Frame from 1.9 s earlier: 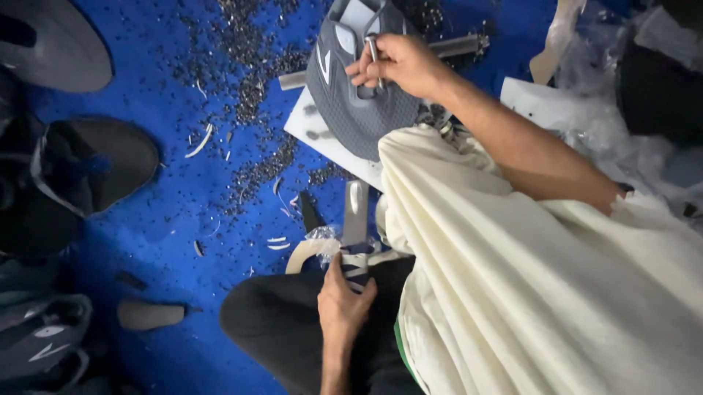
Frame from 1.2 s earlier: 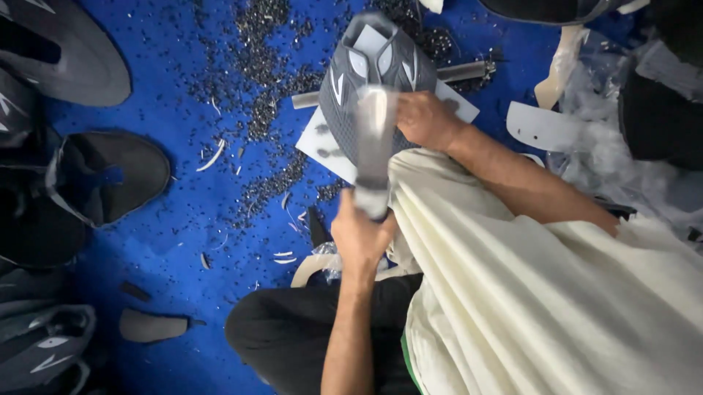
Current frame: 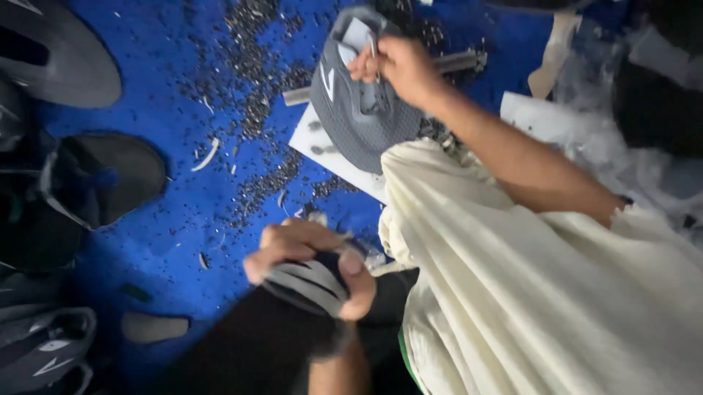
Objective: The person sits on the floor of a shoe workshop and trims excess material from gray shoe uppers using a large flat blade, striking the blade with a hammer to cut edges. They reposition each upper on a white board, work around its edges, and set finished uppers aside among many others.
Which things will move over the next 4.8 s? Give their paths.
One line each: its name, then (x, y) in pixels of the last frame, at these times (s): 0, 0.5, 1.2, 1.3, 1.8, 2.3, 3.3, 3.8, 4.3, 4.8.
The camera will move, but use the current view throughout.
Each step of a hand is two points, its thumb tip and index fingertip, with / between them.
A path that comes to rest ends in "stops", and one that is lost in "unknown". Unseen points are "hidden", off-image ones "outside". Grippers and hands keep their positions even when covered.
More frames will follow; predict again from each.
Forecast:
flat metal bar with cloth-wrapped handle: (280, 324) (267, 320) (298, 282) (353, 132) (244, 345) (318, 191) (334, 164) (328, 170) (342, 144) (373, 287)
small metal hole punch: (375, 57) (371, 39) (366, 39) (362, 45) (346, 73) (350, 80) (355, 52) (352, 42) (355, 30) hidden
left hand: (358, 225)/(320, 221) (354, 236)/(296, 219) (369, 199)/(331, 188) (375, 175)/(343, 163) (327, 296)/(291, 288) (361, 212)/(335, 210) (368, 192)/(340, 184) (361, 193)/(338, 191) (367, 195)/(339, 180) (337, 153)/(300, 143)
right hand: (369, 60)/(360, 66) (366, 38)/(360, 46) (359, 37)/(355, 37) (360, 45)/(354, 39) (342, 85)/(335, 87) (343, 84)/(337, 84) (344, 56)/(342, 56) (341, 34)/(336, 40) (349, 43)/(345, 39) outside

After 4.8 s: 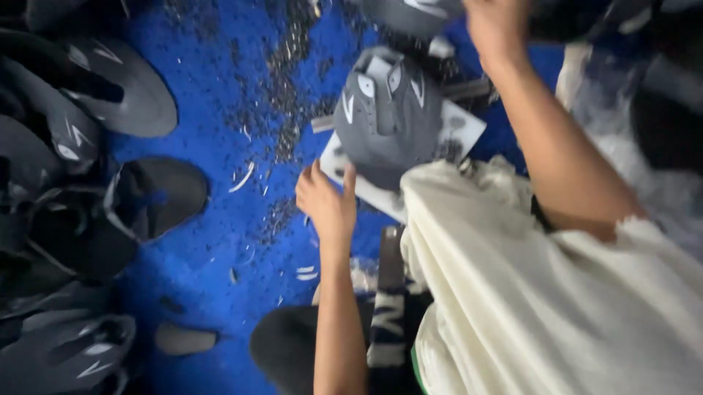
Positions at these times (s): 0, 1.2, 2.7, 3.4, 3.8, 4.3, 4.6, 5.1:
flat metal bar with cloth-wrapped handle: (388, 302) (388, 302) (318, 232) (326, 218) (354, 212) (255, 344) (368, 185) (318, 287)
small metal hole punch: hidden hidden (386, 111) (387, 84) (381, 106) (390, 75) (380, 108) (380, 78)
gray shoe upper: (412, 13) (355, 36) (373, 115) stops
left hand: (352, 168)/(318, 159) (315, 70)/(326, 37) (371, 293)/(314, 251) (379, 252)/(352, 246) (389, 222)/(360, 213) (357, 283)/(308, 277) (387, 211)/(367, 209) (376, 222)/(336, 215)

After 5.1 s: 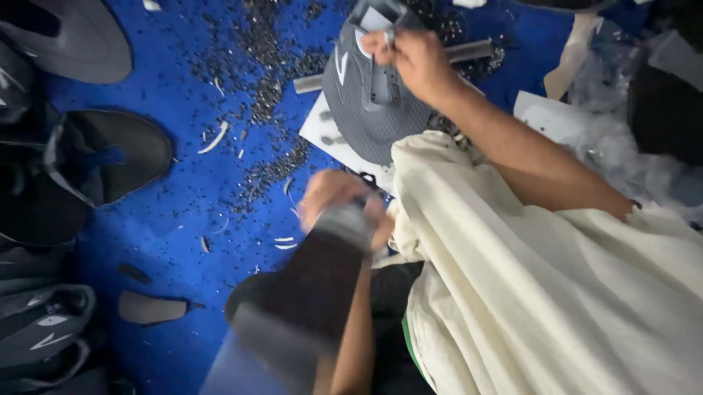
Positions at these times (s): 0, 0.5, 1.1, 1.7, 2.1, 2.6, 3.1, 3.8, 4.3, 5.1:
flat metal bar with cloth-wrapped handle: (319, 269) (264, 335) (357, 203) (361, 199) (347, 205) (346, 176) (228, 359) (284, 316) (247, 309) (290, 280)
small metal hole punch: (389, 42) (399, 58) (410, 76) (401, 47) (363, 62) (360, 102) (366, 48) (361, 45) (367, 25) (366, 25)
left hand: (384, 201)/(340, 191) (370, 206)/(312, 209) (383, 236)/(365, 230) (387, 228)/(359, 218) (379, 235)/(356, 230) (365, 206)/(345, 203) (313, 305)/(252, 276) (347, 218)/(301, 212) (342, 235)/(283, 238) (358, 199)/(334, 178)
right hand: (382, 47)/(377, 47) (376, 16)/(376, 18) (407, 70)/(402, 81) (392, 53)/(386, 51) (354, 67)/(348, 68) (355, 98)/(344, 92) (357, 48)/(356, 53) (351, 51)/(350, 53) (358, 26)/(356, 30) (360, 30)/(353, 23)

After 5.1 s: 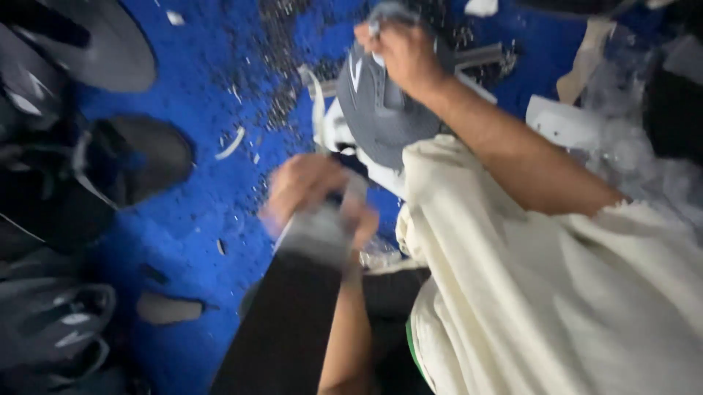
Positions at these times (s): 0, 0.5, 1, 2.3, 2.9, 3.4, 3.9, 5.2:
flat metal bar with cloth-wrapped handle: (302, 274) (382, 278) (382, 278) (382, 278) (382, 278) (382, 278) (377, 254) (311, 319)
small metal hole punch: (376, 33) (521, 5) hidden hidden hidden hidden (402, 77) (400, 67)
gray shoe upper: (392, 88) (392, 88) (204, 51) (85, 107) stops
gray shoe upper: hidden hidden outside (371, 148) (388, 99) (391, 88) stops
left hand: (368, 199)/(345, 178) (345, 250)/(329, 240) (210, 100)/(208, 102) (343, 137)/(333, 124) (362, 159)/(381, 126) (392, 174)/(395, 141) (394, 274)/(355, 245) (386, 300)/(316, 267)
right hand: (370, 38)/(363, 31) (503, 24)/(494, 11) outside (416, 133)/(418, 102) (446, 118)/(421, 84) (437, 149)/(411, 128) (393, 78)/(392, 80) (394, 72)/(392, 78)

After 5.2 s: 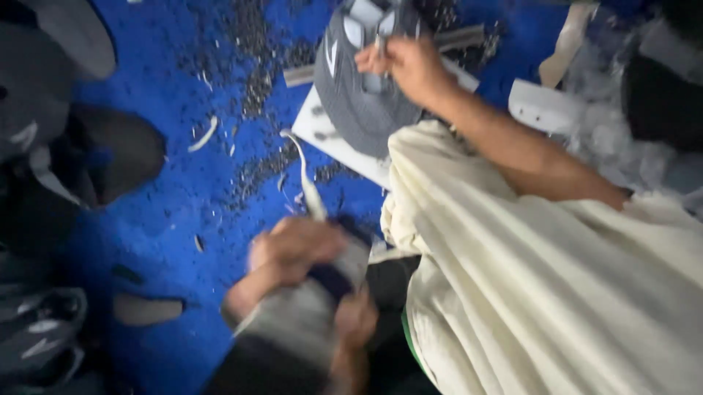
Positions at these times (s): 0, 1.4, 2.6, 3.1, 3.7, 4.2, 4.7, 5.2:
flat metal bar with cloth-wrapped handle: (291, 329) (352, 142) (250, 360) (229, 319) (229, 308) (287, 222) (263, 155) (347, 200)
small metal hole punch: (380, 50) (390, 12) (346, 59) (350, 44) (350, 33) (356, 20) (359, 10) outside
left hand: (372, 301)/(296, 269) (384, 171)/(359, 166) (330, 322)/(262, 302) (336, 261)/(277, 244) (344, 213)/(292, 209) (354, 190)/(320, 182) (356, 191)/(313, 183) (373, 230)/(358, 221)
right hand: (374, 56)/(372, 62) (383, 4)/(374, 7) (340, 67)/(339, 69) (343, 44)/(339, 50) (342, 32)/(341, 36) (345, 5)/(342, 12) outside outside

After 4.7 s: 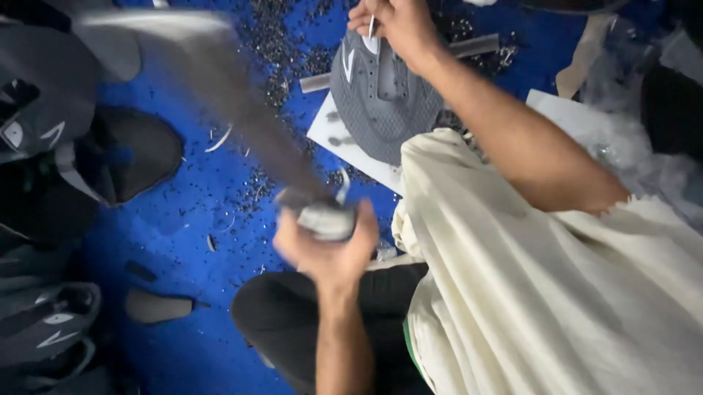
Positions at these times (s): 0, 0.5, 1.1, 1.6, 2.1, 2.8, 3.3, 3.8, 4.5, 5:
flat metal bar with cloth-wrapped handle: (280, 165) (358, 209) (389, 287) (389, 287) (389, 287) (389, 287) (378, 265) (362, 221) (359, 230) (329, 282)
small metal hole punch: (372, 24) outside (621, 0) (402, 173) (416, 133) (431, 89) (391, 73) (391, 115) (392, 89) (391, 56)
gray shoe upper: (387, 83) (387, 83) (382, 16) (314, 56) (243, 100) stops
gray shoe upper: hidden hidden outside (333, 143) (377, 11) (384, 88) stops
left hand: (368, 200)/(326, 192) (381, 239)/(367, 230) (334, 19)/(311, 12) (326, 160)/(324, 146) (326, 52)/(346, 21) (387, 205)/(388, 186) (397, 295)/(359, 258) (396, 220)/(370, 210) (401, 215)/(369, 203) (393, 215)/(353, 204)
right hand: outside/(358, 5) outside (620, 4)/outside (391, 188)/(387, 171) unknown

